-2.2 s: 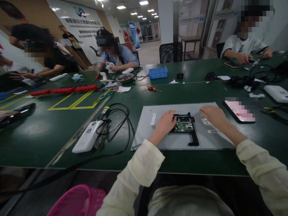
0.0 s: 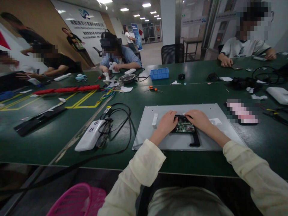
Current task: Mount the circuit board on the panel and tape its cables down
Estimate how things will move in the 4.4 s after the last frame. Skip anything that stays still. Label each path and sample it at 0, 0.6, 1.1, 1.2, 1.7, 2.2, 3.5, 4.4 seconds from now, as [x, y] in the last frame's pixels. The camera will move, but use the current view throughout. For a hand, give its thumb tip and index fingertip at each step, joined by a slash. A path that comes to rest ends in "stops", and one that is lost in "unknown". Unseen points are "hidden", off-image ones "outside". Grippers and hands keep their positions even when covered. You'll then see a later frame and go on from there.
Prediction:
right hand: [187, 116]/[184, 116] [196, 111]/[193, 110] [200, 106]/[205, 94] [184, 117]/[182, 105] [177, 123]/[171, 113] [211, 122]/[206, 119] [196, 127]/[197, 126] [196, 126]/[195, 126]

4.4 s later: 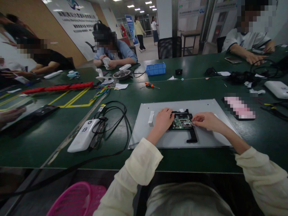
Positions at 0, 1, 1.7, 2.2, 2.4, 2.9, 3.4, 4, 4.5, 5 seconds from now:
long white tape strip: [151, 117] [152, 116] [155, 120] [157, 128] stops
left hand: [174, 114]/[173, 111] [150, 114]/[154, 111] [149, 113]/[150, 113] [151, 123]/[152, 120] [154, 126]/[154, 121] [159, 132]/[159, 129] [160, 135]/[158, 127] [161, 135]/[158, 127] [161, 135]/[160, 129] [162, 133]/[157, 124]
right hand: [194, 124]/[192, 123] [196, 117]/[193, 117] [198, 113]/[195, 112] [198, 114]/[194, 112] [198, 114]/[193, 113] [197, 115]/[193, 113] [197, 115]/[193, 114] [196, 116]/[192, 115] [196, 116]/[191, 115] [194, 117]/[192, 111]

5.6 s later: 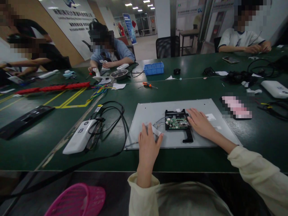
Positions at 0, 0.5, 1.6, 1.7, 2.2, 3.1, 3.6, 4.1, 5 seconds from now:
long white tape strip: [156, 130] [155, 130] [144, 121] stops
left hand: [161, 135]/[151, 124] [161, 135]/[153, 124] [145, 127]/[148, 126] [146, 128]/[147, 126] [172, 115]/[173, 112] [162, 105]/[162, 107] [165, 106]/[166, 105] [173, 115]/[175, 110] [173, 115]/[175, 114]
right hand: [189, 118]/[187, 111] [191, 116]/[188, 109] [202, 116]/[203, 115] [203, 115]/[203, 115] [189, 124]/[184, 120] [199, 113]/[195, 110] [204, 114]/[202, 109] [202, 117]/[201, 114] [195, 116]/[193, 115]

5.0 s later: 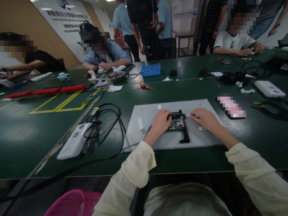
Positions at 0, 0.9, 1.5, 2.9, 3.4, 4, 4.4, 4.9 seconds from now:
right hand: [192, 117]/[190, 116] [192, 124]/[189, 126] [189, 124]/[188, 121] [189, 124]/[185, 123] [188, 128]/[186, 127] [190, 125]/[186, 127] [205, 106]/[206, 95] [176, 142]/[164, 133]

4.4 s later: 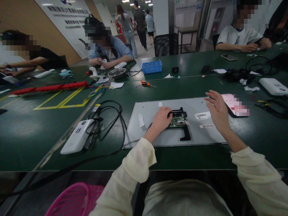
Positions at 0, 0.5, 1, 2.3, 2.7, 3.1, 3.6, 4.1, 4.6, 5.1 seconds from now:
short white tape piece: [160, 104] [160, 104] [160, 104] [160, 102] [161, 104] [176, 106] [177, 108] [179, 110] stops
left hand: [171, 114]/[173, 113] [171, 114]/[174, 113] [171, 114]/[174, 113] [158, 104]/[161, 102] [158, 104]/[160, 103] [174, 104]/[174, 106] [175, 108]/[177, 106] [164, 102]/[167, 101] [140, 120]/[144, 114] [142, 118]/[145, 114]
right hand: [206, 104]/[207, 92] [176, 140]/[164, 130] [190, 108]/[185, 102] [189, 113]/[185, 107] stops

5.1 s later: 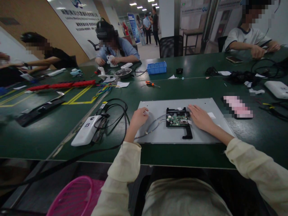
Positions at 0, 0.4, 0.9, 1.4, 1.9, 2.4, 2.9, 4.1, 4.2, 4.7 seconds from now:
long white tape strip: [146, 114] [149, 117] [157, 116] [160, 123] [158, 121] [160, 124] [160, 124] [162, 126] [162, 126] [159, 123]
left hand: [146, 116]/[149, 112] [148, 111]/[150, 111] [155, 109]/[155, 110] [156, 115]/[156, 116] [156, 116]/[157, 113] [161, 124]/[161, 122] [157, 124]/[158, 122] [157, 122]/[158, 121] [157, 121]/[158, 121] [153, 118]/[154, 118]
right hand: [191, 114]/[187, 107] [194, 113]/[190, 106] [196, 112]/[193, 106] [195, 110]/[189, 103] [163, 134]/[161, 132] [165, 138]/[161, 133] [166, 144]/[163, 136] [169, 144]/[164, 139] [168, 143]/[164, 139] [168, 140]/[162, 136]

